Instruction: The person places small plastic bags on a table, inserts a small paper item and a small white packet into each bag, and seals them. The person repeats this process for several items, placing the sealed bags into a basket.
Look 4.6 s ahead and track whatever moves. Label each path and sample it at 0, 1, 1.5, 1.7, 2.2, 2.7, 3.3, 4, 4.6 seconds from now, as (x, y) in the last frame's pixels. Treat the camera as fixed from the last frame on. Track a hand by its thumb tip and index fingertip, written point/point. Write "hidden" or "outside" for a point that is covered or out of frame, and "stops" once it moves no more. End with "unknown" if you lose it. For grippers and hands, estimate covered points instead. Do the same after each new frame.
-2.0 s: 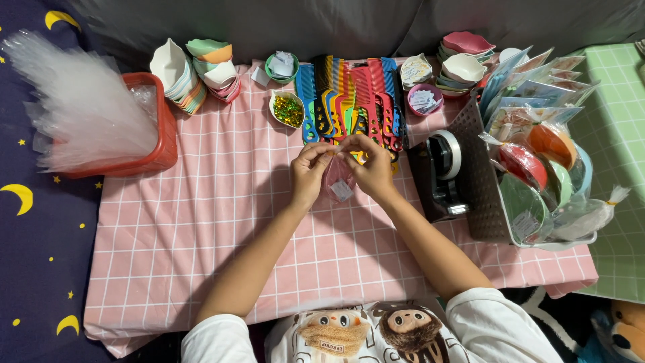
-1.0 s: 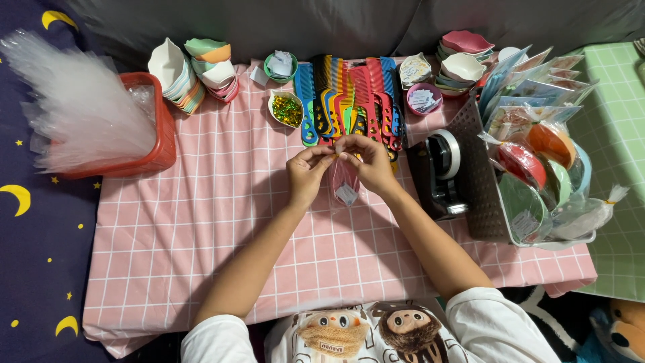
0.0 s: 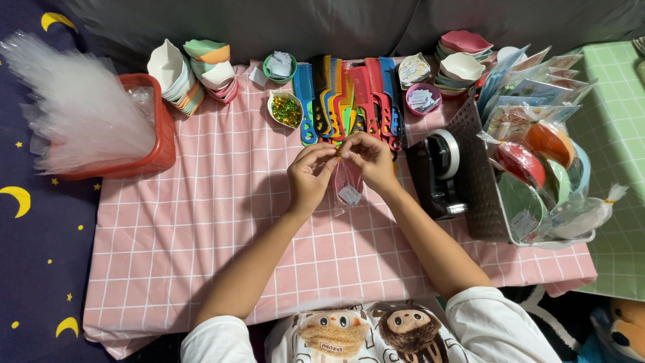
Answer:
pink leaf dish in clear bag: (347, 185) (346, 190) (335, 189) (332, 189) (335, 191) (337, 188) (340, 181) (586, 131) (536, 143)
left hand: (339, 157)/(336, 152) (334, 158)/(336, 156) (338, 161)/(342, 150) (347, 163)/(345, 154) (342, 161)/(341, 160) (340, 156)/(341, 154) (316, 142)/(329, 145) (342, 174)/(341, 164) (341, 174)/(340, 164)
right hand: (338, 153)/(340, 150) (334, 158)/(337, 154) (338, 156)/(339, 143) (340, 150)/(338, 142) (339, 150)/(338, 146) (344, 144)/(344, 138) (345, 161)/(338, 132) outside (557, 121)/(547, 118)

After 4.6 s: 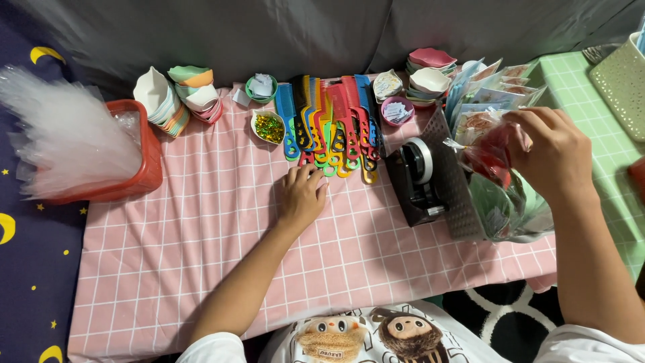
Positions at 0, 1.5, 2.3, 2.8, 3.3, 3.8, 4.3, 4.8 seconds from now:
clear plastic bag: hidden hidden hidden (50, 169) (6, 137) (231, 149) (315, 195) (330, 203)
left hand: (325, 185)/(323, 176) (121, 177)/(109, 151) (38, 159)/(39, 122) (31, 183)/(31, 164) outside (220, 137)/(209, 106) (302, 166)/(289, 137) (313, 187)/(314, 168)
right hand: (514, 123)/(505, 121) (347, 203)/(334, 180) (346, 201)/(333, 179) (346, 201)/(333, 179) (345, 201)/(332, 179) (337, 194)/(328, 183) (336, 189)/(335, 187) (343, 184)/(344, 161)

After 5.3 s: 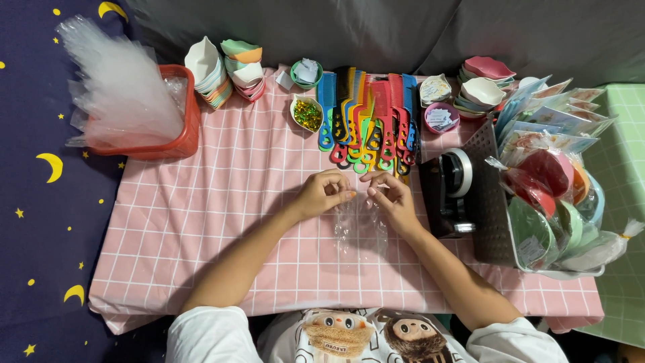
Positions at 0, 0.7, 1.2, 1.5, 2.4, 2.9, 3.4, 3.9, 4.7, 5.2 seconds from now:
clear plastic bag: (361, 224) (347, 224) (348, 220) (349, 217) (347, 220) (349, 220) (350, 224) (351, 220) (347, 219) (355, 214)
light green leaf dish: (239, 47) (239, 47) (239, 47) (240, 48) (321, 112) (367, 187) (354, 209) (388, 189) (390, 178) (399, 164)
left hand: (354, 195)/(345, 196) (346, 179)/(347, 180) (212, 59)/(224, 52) (218, 53)/(233, 52) (294, 127)/(304, 131) (349, 196)/(346, 193) (356, 207)/(347, 197) (352, 202)/(354, 190) (358, 189)/(354, 181) (351, 182)/(345, 185)
right hand: (367, 188)/(369, 189) (369, 187)/(373, 199) (365, 187)/(368, 202) (363, 189)/(368, 205) (365, 185)/(360, 201) (376, 185)/(363, 201) (354, 204)/(360, 217) (384, 183)/(386, 201) (378, 166)/(381, 189) (395, 156)/(390, 162)

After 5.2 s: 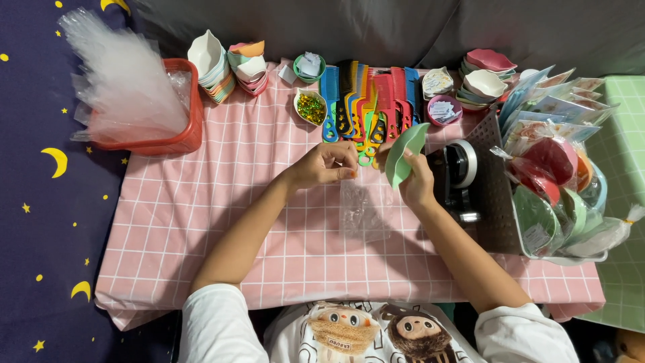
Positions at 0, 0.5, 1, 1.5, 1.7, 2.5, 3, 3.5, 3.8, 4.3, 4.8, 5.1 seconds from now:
clear plastic bag: (363, 205) (356, 201) (352, 195) (340, 179) (336, 179) (322, 173) (294, 172) (285, 164) (286, 166) (291, 164) (314, 164) (333, 165)
light green leaf dish: (405, 154) (369, 133) (366, 147) (351, 136) (352, 133) (327, 152) (301, 144) (288, 137) (288, 137) (297, 138) (313, 137) (337, 144)
small white paper label: (287, 75) (287, 75) (287, 75) (287, 75) (287, 75) (287, 75) (287, 75) (280, 72) (277, 67) (326, 74) (360, 109) (348, 117)
left hand: (358, 173)/(352, 177) (355, 173)/(352, 173) (354, 163)/(345, 156) (342, 145)/(334, 128) (341, 146)/(334, 129) (313, 145)/(317, 135) (288, 137)/(288, 129) (273, 129)/(275, 122) (274, 129)/(277, 123) (284, 130)/(285, 124) (301, 132)/(297, 123) (325, 135)/(319, 122)
right hand: (401, 146)/(397, 152) (380, 129)/(378, 133) (379, 145)/(374, 148) (362, 156)/(372, 116) (361, 150)/(373, 112) (345, 138)/(343, 130) (300, 77)/(299, 74) (282, 75)/(286, 66) (277, 72)/(282, 62) (329, 69)/(320, 69) (364, 112)/(359, 104) (355, 118)/(354, 111)

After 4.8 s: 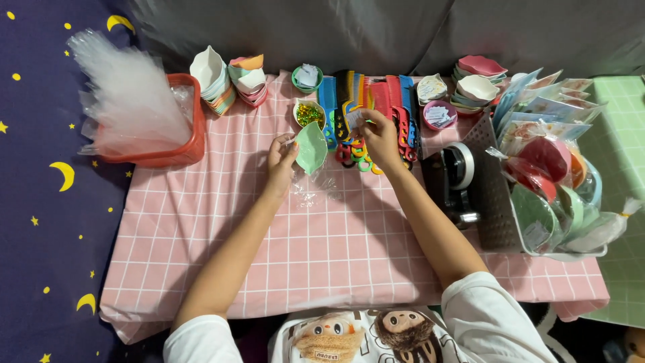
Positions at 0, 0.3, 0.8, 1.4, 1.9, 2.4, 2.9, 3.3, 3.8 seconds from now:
clear plastic bag: (312, 174) (331, 175) (338, 175) (332, 176) (316, 176) (327, 180) (330, 187) (331, 180) (330, 181)
light green leaf dish: (310, 148) (334, 154) (338, 157) (330, 160) (311, 156) (323, 170) (330, 184) stops
small white paper label: (355, 119) (343, 128) (338, 141) (329, 160) (311, 157) (321, 171) (328, 184) (331, 177) (331, 183)
left hand: (298, 144)/(294, 135) (321, 146)/(315, 133) (328, 146)/(323, 134) (321, 153)/(317, 143) (297, 152)/(292, 142) (309, 156)/(311, 143) (322, 156)/(331, 146) (317, 151)/(325, 140) (322, 159)/(330, 153)
right hand: (358, 122)/(353, 115) (349, 129)/(348, 122) (346, 136)/(341, 134) (340, 137)/(337, 132) (323, 115)/(318, 113) (319, 152)/(317, 141) (329, 158)/(329, 157) (333, 151)/(337, 151) (338, 148)/(334, 152)

